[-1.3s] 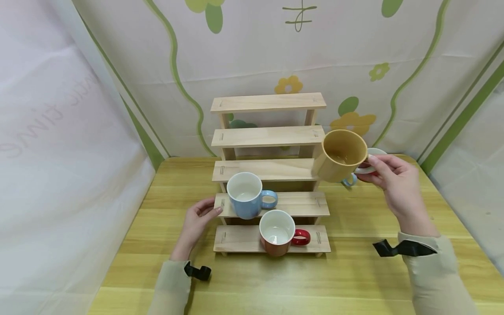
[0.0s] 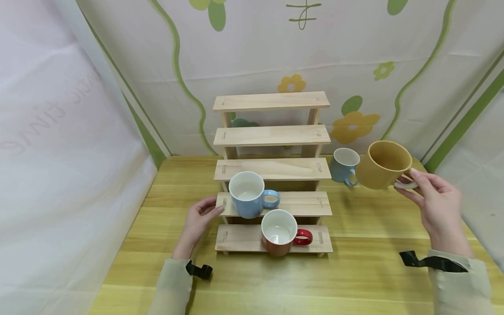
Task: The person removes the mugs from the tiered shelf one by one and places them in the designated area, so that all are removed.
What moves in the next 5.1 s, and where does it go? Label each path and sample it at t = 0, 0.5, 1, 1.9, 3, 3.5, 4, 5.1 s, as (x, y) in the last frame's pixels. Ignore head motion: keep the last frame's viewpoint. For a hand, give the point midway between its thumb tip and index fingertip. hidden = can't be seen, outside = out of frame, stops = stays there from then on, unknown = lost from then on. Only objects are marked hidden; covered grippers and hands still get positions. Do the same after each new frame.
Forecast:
yellow mug with white handle: (383, 164) (398, 167) (412, 170) (421, 161) (408, 162) stops
right hand: (414, 174) (428, 179) (442, 183) (442, 172) (422, 170) unknown

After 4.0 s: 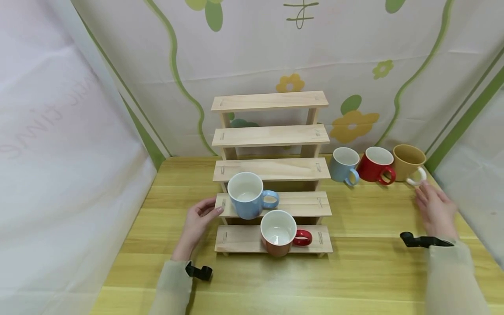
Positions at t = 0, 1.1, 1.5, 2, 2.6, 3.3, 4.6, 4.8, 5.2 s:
right hand: (427, 183) (394, 150) (339, 155) (287, 179) (269, 191) (268, 196) (270, 198) stops

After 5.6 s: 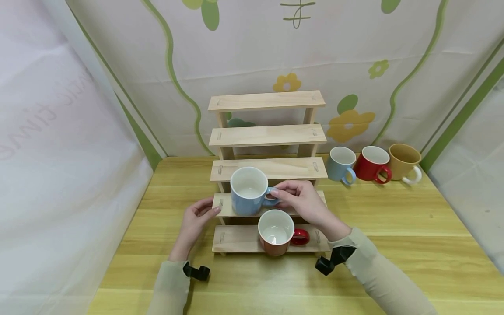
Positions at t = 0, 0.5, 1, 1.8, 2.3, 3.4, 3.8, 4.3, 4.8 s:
light blue mug: (249, 191) (253, 185) (268, 172) (313, 157) (341, 148) (372, 145) (362, 160) (354, 181) (353, 189)
right hand: (271, 194) (277, 189) (293, 179) (340, 168) (372, 162) (402, 160) (389, 174) (375, 193) (373, 201)

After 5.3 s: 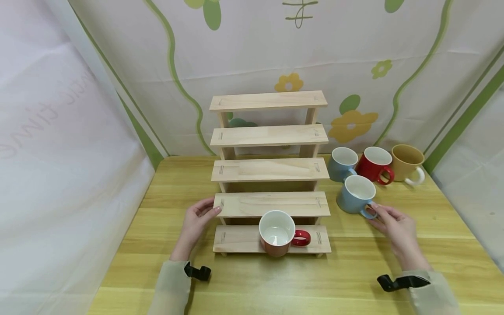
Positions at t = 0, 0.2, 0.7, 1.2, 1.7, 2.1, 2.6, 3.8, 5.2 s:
right hand: (375, 206) (375, 207) (382, 193) (380, 175) (357, 173) (336, 179) (321, 188) (304, 224) (299, 237)

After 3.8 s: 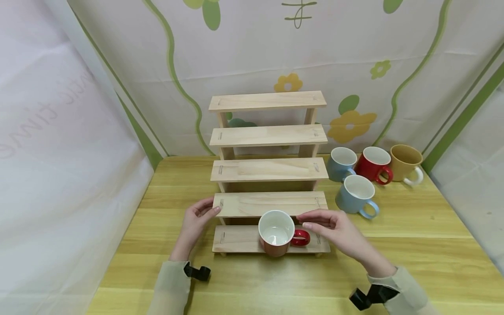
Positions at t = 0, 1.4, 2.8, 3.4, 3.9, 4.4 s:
right hand: (304, 224) (299, 237) (300, 238) (300, 239) (301, 237) (304, 236)

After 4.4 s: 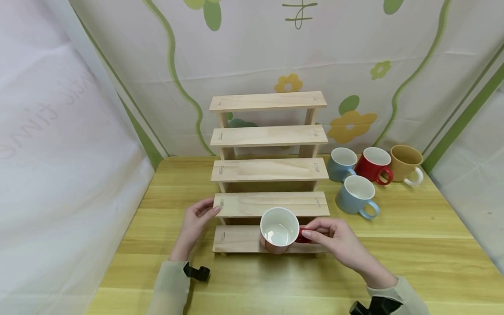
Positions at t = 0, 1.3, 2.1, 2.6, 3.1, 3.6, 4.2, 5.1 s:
red mug: (279, 230) (300, 214) (320, 197) (331, 190) (342, 185) (354, 183) (368, 176) (385, 170)
right hand: (304, 236) (329, 221) (350, 206) (360, 202) (372, 198) (385, 196) (399, 189) (415, 184)

